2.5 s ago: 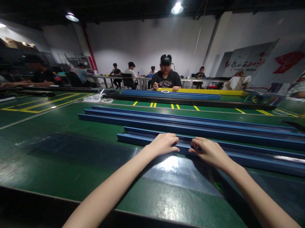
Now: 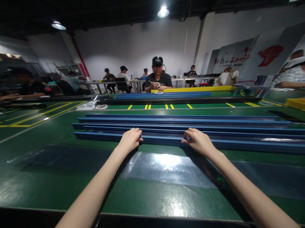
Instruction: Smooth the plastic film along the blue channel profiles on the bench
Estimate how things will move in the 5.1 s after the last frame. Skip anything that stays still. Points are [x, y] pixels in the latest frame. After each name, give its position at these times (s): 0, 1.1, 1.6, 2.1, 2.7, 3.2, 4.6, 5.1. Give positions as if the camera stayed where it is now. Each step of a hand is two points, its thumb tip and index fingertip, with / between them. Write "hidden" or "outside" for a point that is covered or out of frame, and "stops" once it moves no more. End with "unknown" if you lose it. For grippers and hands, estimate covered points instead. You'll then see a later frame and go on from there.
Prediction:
blue channel profile: [176, 138] [175, 137] [174, 135] [173, 134] [172, 132] [172, 128] [169, 130] [167, 130]
left hand: [140, 138]/[139, 138] [150, 138]/[148, 137] [154, 130]/[148, 135] [148, 126]/[146, 131] [147, 124]/[146, 129] [147, 121]/[146, 120] [147, 121]/[147, 122] [154, 111]/[154, 114]
right hand: [182, 140]/[185, 139] [185, 140]/[188, 138] [184, 137]/[190, 136] [184, 137]/[190, 136] [182, 133]/[188, 132] [178, 129]/[184, 129] [178, 129]/[183, 129] [179, 112]/[180, 115]

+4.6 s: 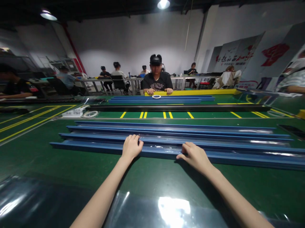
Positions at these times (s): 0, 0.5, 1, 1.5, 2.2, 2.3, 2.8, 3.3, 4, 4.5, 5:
blue channel profile: [166, 141] [166, 141] [165, 142] [164, 140] [164, 133] [163, 138] [163, 162] [159, 166] [160, 164] [155, 160] [151, 160]
clear plastic film strip: [166, 140] [166, 140] [166, 140] [164, 139] [164, 131] [163, 137] [162, 164] [158, 168] [160, 168] [156, 162] [152, 162]
left hand: [140, 140]/[140, 140] [149, 127]/[149, 129] [153, 127]/[151, 133] [154, 123]/[150, 128] [150, 119]/[146, 125] [148, 124]/[144, 131] [138, 154]/[136, 163] [136, 157]/[134, 165] [143, 158]/[140, 162] [196, 170]/[188, 163] [178, 164]/[173, 162]
right hand: [177, 156]/[184, 154] [178, 129]/[180, 131] [175, 126]/[179, 134] [175, 122]/[181, 130] [189, 118]/[192, 128] [190, 125]/[193, 135] [189, 159]/[192, 170] [184, 163]/[186, 172] [182, 163]/[183, 171] [225, 165]/[219, 166] [225, 169]/[220, 166]

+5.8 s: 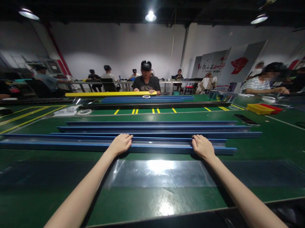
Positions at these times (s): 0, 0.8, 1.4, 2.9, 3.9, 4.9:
blue channel profile: [124, 144] [104, 143] [109, 145] [109, 144] [111, 146] [113, 144]
clear plastic film strip: [129, 142] [112, 141] [114, 143] [116, 141] [127, 143] [141, 144]
left hand: [131, 140]/[133, 137] [159, 138]/[157, 141] [157, 137]/[156, 140] [157, 137]/[157, 140] [163, 137]/[163, 139] [175, 145]/[175, 140]
right hand: [193, 140]/[192, 141] [168, 138]/[170, 140] [180, 140]/[181, 141] [176, 154]/[178, 154] [178, 147]/[178, 148] [197, 135]/[196, 133]

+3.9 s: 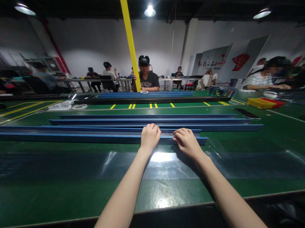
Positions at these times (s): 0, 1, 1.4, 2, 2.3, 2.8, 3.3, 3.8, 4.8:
blue channel profile: [101, 136] [104, 136] [108, 135] [107, 135] stops
clear plastic film strip: [119, 134] [135, 136] [138, 135] [137, 133] [136, 132] [131, 133] [126, 134] [122, 133] [117, 133]
left hand: [158, 129]/[159, 131] [170, 137]/[171, 132] [169, 136]/[170, 132] [169, 135]/[168, 135] [165, 133]/[162, 130] [156, 131]/[150, 128] [170, 136]/[170, 132] [165, 132]/[162, 135] [165, 133]/[164, 134]
right hand: [174, 139]/[174, 140] [194, 126]/[193, 125] [182, 131]/[182, 130] [190, 130]/[189, 130] [195, 129]/[195, 130] [195, 129]/[195, 130] [179, 134]/[179, 129] [187, 129]/[188, 132] [185, 130]/[187, 134]

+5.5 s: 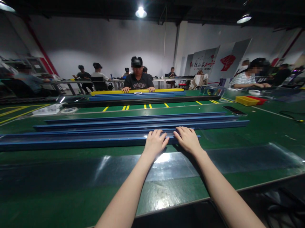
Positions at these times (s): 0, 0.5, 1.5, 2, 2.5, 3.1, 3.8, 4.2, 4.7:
blue channel profile: [98, 140] [101, 141] [105, 142] stops
left hand: [168, 138]/[167, 136] [172, 139]/[167, 139] [171, 141]/[166, 141] [174, 145]/[174, 139] [175, 146]/[174, 140] [170, 142]/[167, 141] [172, 143]/[168, 142] [170, 141]/[166, 141] [173, 145]/[172, 140]
right hand: [175, 132]/[175, 129] [174, 136]/[176, 131] [195, 132]/[192, 135] [187, 135]/[185, 135] [187, 135]/[183, 135] [189, 134]/[187, 136] [190, 133]/[186, 133] [192, 132]/[190, 135] [183, 137]/[181, 135]

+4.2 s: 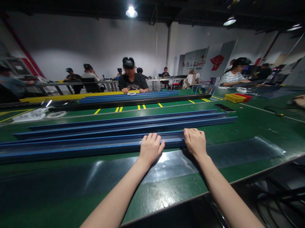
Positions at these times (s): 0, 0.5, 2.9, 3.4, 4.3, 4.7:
left hand: [163, 141]/[160, 141] [167, 145]/[166, 139] unknown
right hand: [185, 131]/[183, 133] [176, 136]/[174, 134] [180, 133]/[181, 136] [180, 133]/[181, 136] [178, 135]/[177, 136] [179, 135]/[176, 135]

